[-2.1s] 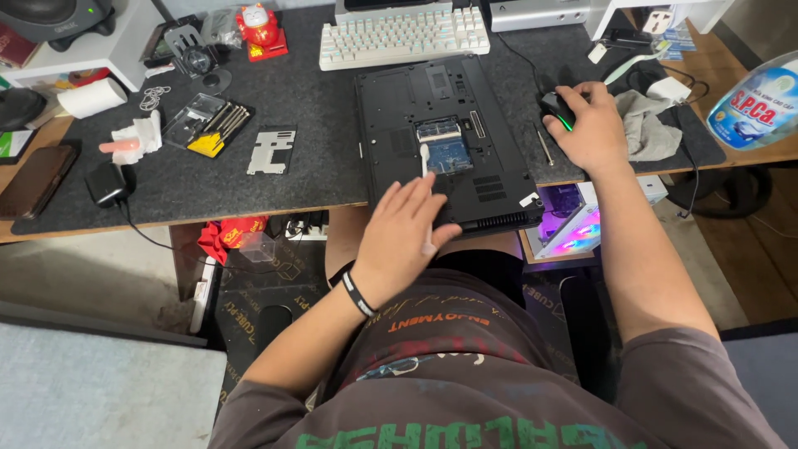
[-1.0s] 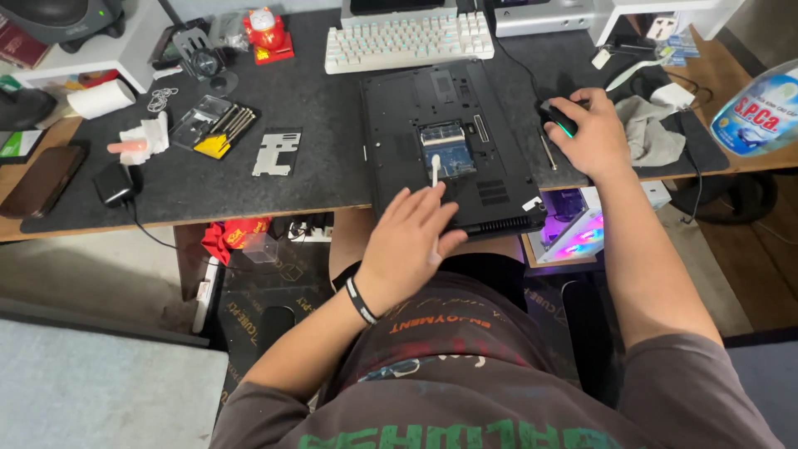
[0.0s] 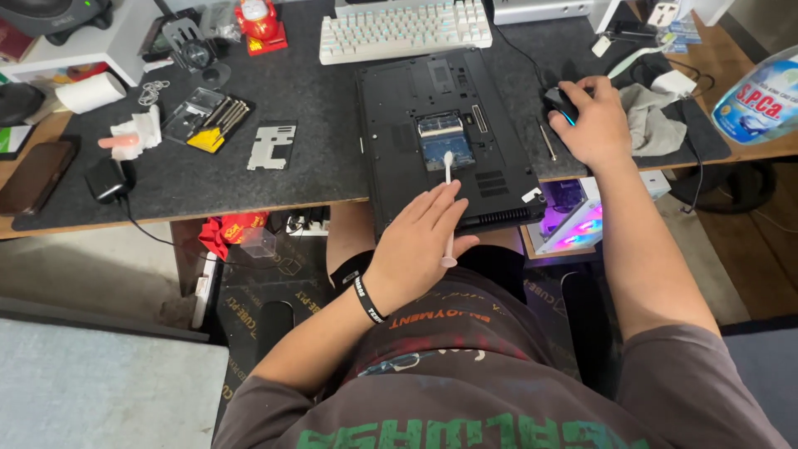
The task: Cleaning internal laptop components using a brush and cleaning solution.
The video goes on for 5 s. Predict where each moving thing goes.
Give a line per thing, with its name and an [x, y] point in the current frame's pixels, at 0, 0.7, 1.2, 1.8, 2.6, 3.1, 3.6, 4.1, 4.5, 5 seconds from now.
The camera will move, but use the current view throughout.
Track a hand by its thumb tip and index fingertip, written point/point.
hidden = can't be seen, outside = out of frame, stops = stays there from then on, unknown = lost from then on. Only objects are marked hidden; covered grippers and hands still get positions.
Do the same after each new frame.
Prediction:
pink and white toothbrush: [449, 208] [436, 207] [437, 205] [469, 147] [499, 144] [494, 155] [499, 163] [470, 193] [447, 197] [420, 196]
left hand: [476, 239]/[464, 200] [470, 243]/[454, 197] [465, 238]/[444, 172] [493, 212]/[465, 134] [418, 241]/[390, 191] [418, 240]/[388, 192] [417, 239]/[388, 193] [480, 235]/[471, 186] [462, 214]/[461, 183] [426, 206]/[428, 183]
right hand: [555, 116]/[562, 87] [559, 115]/[563, 87] [556, 98]/[568, 77] [484, 185]/[468, 125] [498, 152]/[500, 138] [493, 155]/[492, 146] [506, 170]/[504, 166] [474, 213]/[477, 200] [465, 265]/[466, 194] [554, 104]/[581, 79]

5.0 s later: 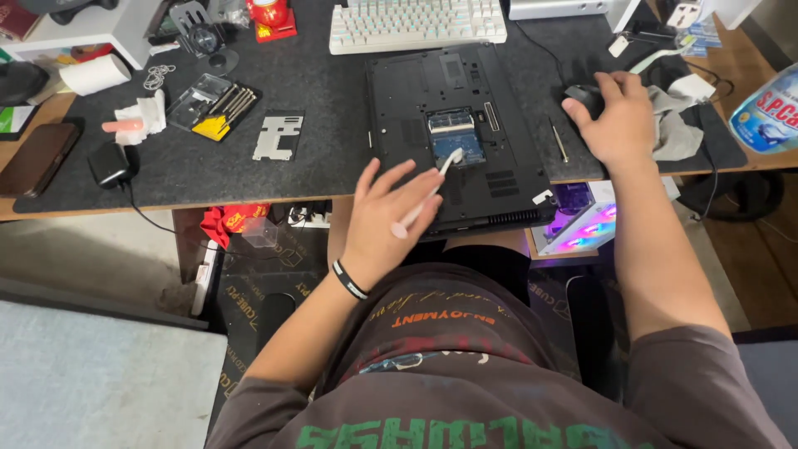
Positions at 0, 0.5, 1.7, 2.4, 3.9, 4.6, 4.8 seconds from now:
pink and white toothbrush: [429, 192] [407, 176] [411, 191] [410, 185] [427, 200] [431, 195] [430, 193]
left hand: [435, 203]/[438, 179] [414, 185]/[419, 163] [408, 210]/[420, 184] [407, 199]/[416, 177] [428, 219]/[437, 192] [433, 212]/[441, 184] [431, 214]/[442, 186]
right hand: [568, 103]/[598, 78] [564, 112]/[575, 86] [569, 112]/[584, 83] [563, 118]/[574, 89] stops

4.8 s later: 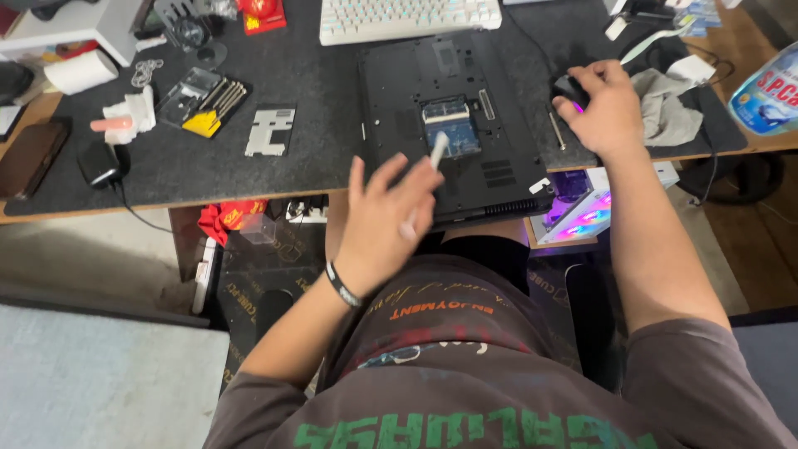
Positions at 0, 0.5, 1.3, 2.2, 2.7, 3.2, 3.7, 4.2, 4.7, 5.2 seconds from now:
pink and white toothbrush: [425, 183] [438, 169] [458, 188] [430, 170] [438, 192] [427, 174] [434, 181] [439, 192] [421, 171] [440, 191]
left hand: [427, 205]/[437, 176] [442, 186]/[447, 160] [466, 204]/[469, 178] [432, 185]/[437, 157] [444, 210]/[449, 182] [431, 191]/[436, 164] [437, 200]/[443, 172] [445, 210]/[449, 183] [425, 189]/[428, 160] [445, 210]/[450, 181]

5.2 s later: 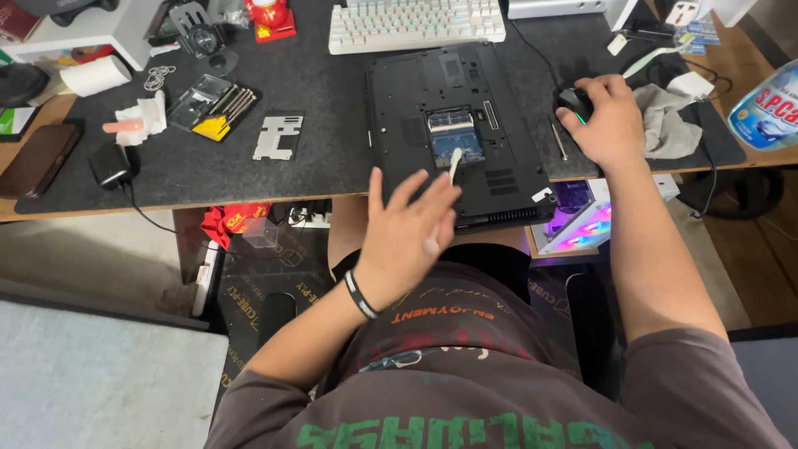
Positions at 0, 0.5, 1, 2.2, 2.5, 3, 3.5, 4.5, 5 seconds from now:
pink and white toothbrush: [445, 198] [458, 185] [459, 178] [417, 179] [417, 175] [427, 192] [432, 198] [439, 200] [439, 189]
left hand: [449, 217]/[454, 189] [466, 201]/[468, 176] [464, 191]/[466, 167] [419, 196]/[425, 169] [420, 195]/[425, 167] [430, 212]/[439, 184] [438, 219]/[445, 189] [438, 217]/[445, 189] [445, 215]/[449, 182]

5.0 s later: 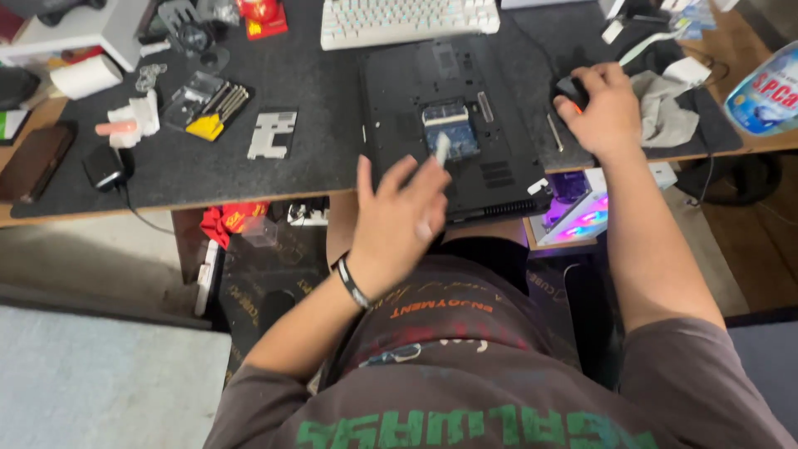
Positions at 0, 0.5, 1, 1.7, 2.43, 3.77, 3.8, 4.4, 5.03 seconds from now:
pink and white toothbrush: [434, 183] [460, 170] [462, 189] [452, 170] [478, 184] [474, 190] [478, 194] [468, 177] [491, 124]
left hand: [441, 209]/[445, 176] [472, 185]/[467, 158] [473, 206]/[472, 177] [457, 186]/[459, 157] [491, 188]/[480, 163] [481, 201]/[479, 171] [486, 210]/[485, 180] [510, 199]/[479, 156] [501, 244]/[484, 150]
right hand: [562, 101]/[574, 75] [561, 102]/[575, 77] [563, 102]/[577, 74] [561, 103]/[574, 72] [562, 101]/[576, 71] [563, 102]/[579, 77] [563, 103]/[580, 78] [509, 121]/[516, 130] [507, 142]/[495, 109]

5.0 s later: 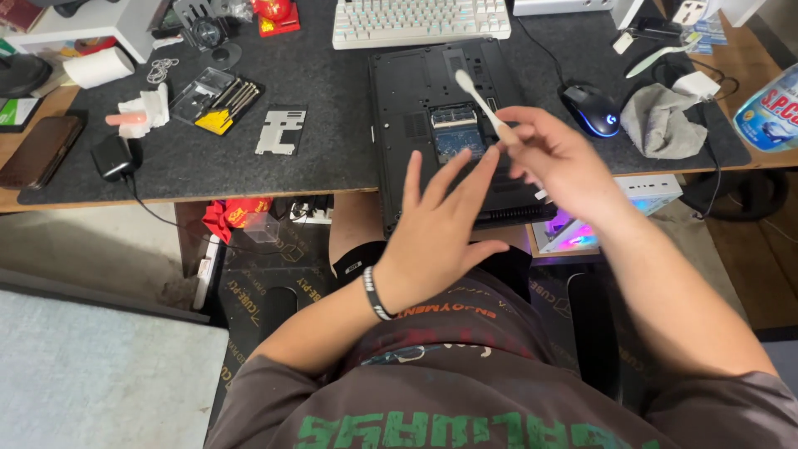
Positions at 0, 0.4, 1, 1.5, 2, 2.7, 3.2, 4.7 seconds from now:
pink and white toothbrush: [503, 130] [525, 145] [495, 153] [468, 174] [468, 174] [448, 189] stops
left hand: [506, 250]/[492, 156] [433, 246]/[422, 183] [433, 237]/[415, 191] [429, 241]/[414, 196] [430, 240]/[413, 198] [468, 233]/[484, 198] [460, 226]/[467, 206] [459, 227]/[466, 202]
right hand: [514, 149]/[503, 116] [517, 152]/[514, 137] [498, 159]/[489, 160] [557, 70]/[589, 39] [563, 112]/[567, 90] [565, 113]/[574, 83] [567, 110]/[582, 81] [567, 102]/[588, 78]

